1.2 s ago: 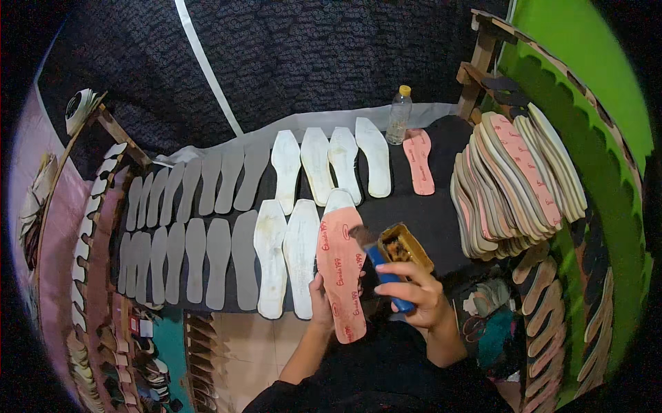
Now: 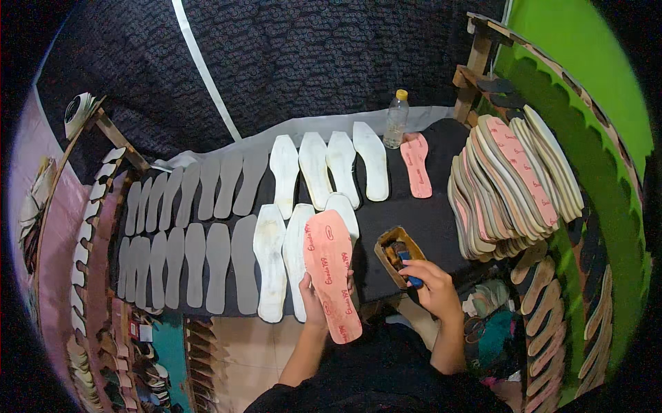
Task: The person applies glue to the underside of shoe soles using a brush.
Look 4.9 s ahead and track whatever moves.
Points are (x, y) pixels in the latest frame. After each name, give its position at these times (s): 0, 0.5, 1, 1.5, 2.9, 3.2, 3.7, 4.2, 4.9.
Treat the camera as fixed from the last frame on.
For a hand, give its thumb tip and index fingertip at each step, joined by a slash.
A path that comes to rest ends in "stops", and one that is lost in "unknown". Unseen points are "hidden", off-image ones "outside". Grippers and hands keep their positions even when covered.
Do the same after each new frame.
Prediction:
pink insole with red lettering: (332, 276) (330, 276) (341, 265) (428, 254) (597, 276) stops
left hand: (302, 271)/(338, 260) (301, 272)/(337, 261) (312, 256)/(349, 245) (386, 247)/(434, 230) (532, 288)/(543, 264) (518, 284)/(533, 267) (463, 283)/(485, 271) (284, 283)/(309, 273) (271, 274)/(288, 266)
right hand: (421, 279)/(408, 270) (416, 288)/(403, 276) (421, 306)/(422, 287) (437, 357)/(486, 306) (580, 293)/(595, 303) (581, 289)/(597, 299) (575, 278)/(590, 281) (435, 210)/(439, 203) (521, 194)/(538, 178)

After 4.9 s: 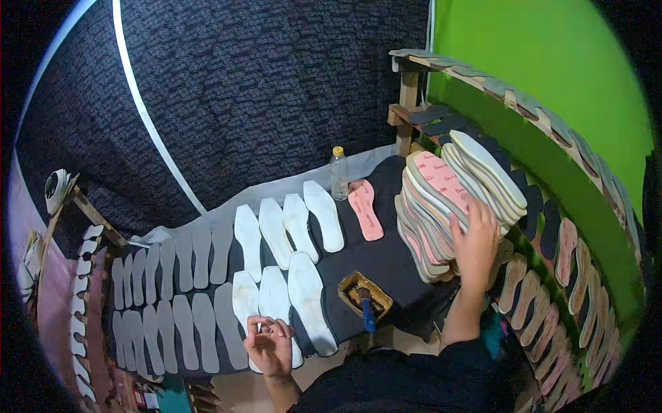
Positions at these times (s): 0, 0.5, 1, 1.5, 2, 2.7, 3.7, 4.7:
pink insole with red lettering: (448, 185) (456, 191) (458, 188) (311, 292) (307, 287) (300, 296) (290, 296) (347, 298)
left hand: (251, 330)/(263, 322) (263, 321)/(279, 313) (265, 325)/(280, 317) (300, 323)/(323, 281) (288, 303)/(329, 289) (281, 312)/(312, 296) (275, 310)/(305, 300) (321, 308)/(354, 297)
right hand: (457, 218)/(469, 199) (469, 215)/(489, 199) (469, 212)/(492, 197) (347, 325)/(364, 286) (405, 327)/(400, 305) (368, 318)/(365, 303) (380, 315)/(374, 305) (370, 325)/(367, 314)

